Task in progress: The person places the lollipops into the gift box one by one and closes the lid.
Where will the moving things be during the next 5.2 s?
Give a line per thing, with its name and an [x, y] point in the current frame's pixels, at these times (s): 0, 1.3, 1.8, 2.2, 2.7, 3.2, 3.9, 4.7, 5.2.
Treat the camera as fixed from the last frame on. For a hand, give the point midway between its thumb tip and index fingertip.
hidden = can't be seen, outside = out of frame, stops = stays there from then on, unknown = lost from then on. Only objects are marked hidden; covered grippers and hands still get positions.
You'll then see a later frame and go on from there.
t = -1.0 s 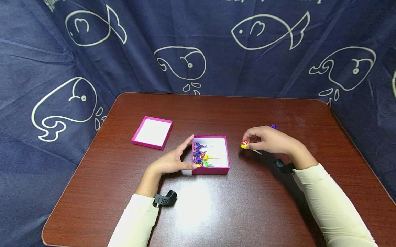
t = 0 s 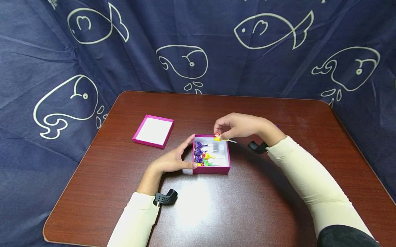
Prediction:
yellow lollipop: [218, 137] [204, 148] stops
right hand: [223, 138] [210, 148] [210, 149] [210, 150] [213, 151] [220, 145] [257, 139] [280, 140] [279, 141]

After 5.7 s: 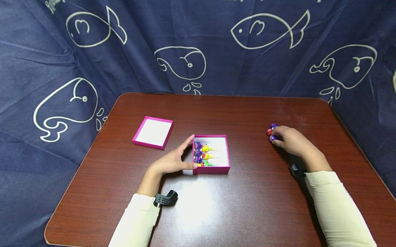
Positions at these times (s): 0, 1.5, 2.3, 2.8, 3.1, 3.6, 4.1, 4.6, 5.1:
purple lollipop: [272, 139] [250, 143] [231, 145] [218, 146] [210, 148] [202, 155] [200, 160] stops
right hand: [276, 140] [254, 145] [234, 148] [221, 149] [214, 151] [207, 157] [205, 161] stops

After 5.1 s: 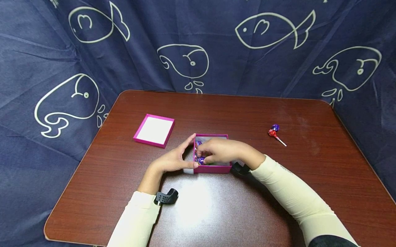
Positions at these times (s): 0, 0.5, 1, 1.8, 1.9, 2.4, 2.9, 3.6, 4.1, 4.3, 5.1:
right hand: [206, 162] [206, 162] [206, 161] [206, 160] [206, 159] [207, 157] [209, 153] [236, 132] [250, 131] [258, 131] [276, 133]

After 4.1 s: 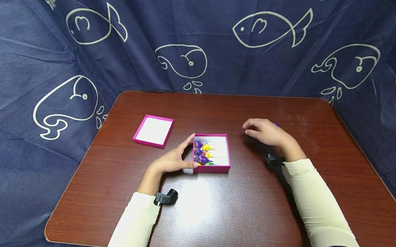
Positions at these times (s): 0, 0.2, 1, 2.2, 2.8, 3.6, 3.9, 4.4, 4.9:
red lollipop: hidden hidden [271, 131] [270, 131] [269, 132] [263, 132] [257, 131] [243, 132] [231, 133]
right hand: [249, 130] [257, 130] [275, 132] [274, 132] [274, 133] [266, 134] [260, 133] [247, 134] [234, 135]

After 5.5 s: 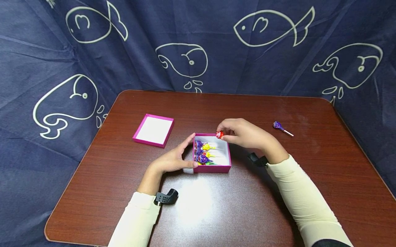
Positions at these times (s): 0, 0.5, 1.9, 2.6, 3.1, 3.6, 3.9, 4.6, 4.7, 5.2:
red lollipop: [220, 134] [209, 141] [201, 151] stops
right hand: [223, 137] [212, 143] [205, 152] [206, 151] [213, 143] [234, 132] [249, 128] [273, 124] [275, 123] [280, 123]

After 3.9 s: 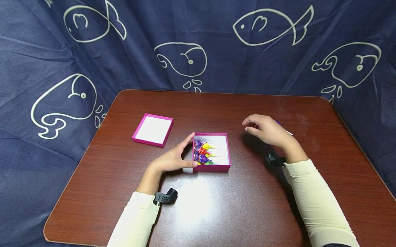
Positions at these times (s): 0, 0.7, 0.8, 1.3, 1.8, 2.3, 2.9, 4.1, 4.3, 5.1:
purple lollipop: hidden hidden hidden [275, 124] [275, 124] [274, 123] [270, 124] [251, 130] [248, 132] [239, 129]
right hand: [248, 127] [273, 123] [274, 122] [279, 122] [279, 124] [278, 124] [273, 125] [255, 130] [252, 132] [243, 131]

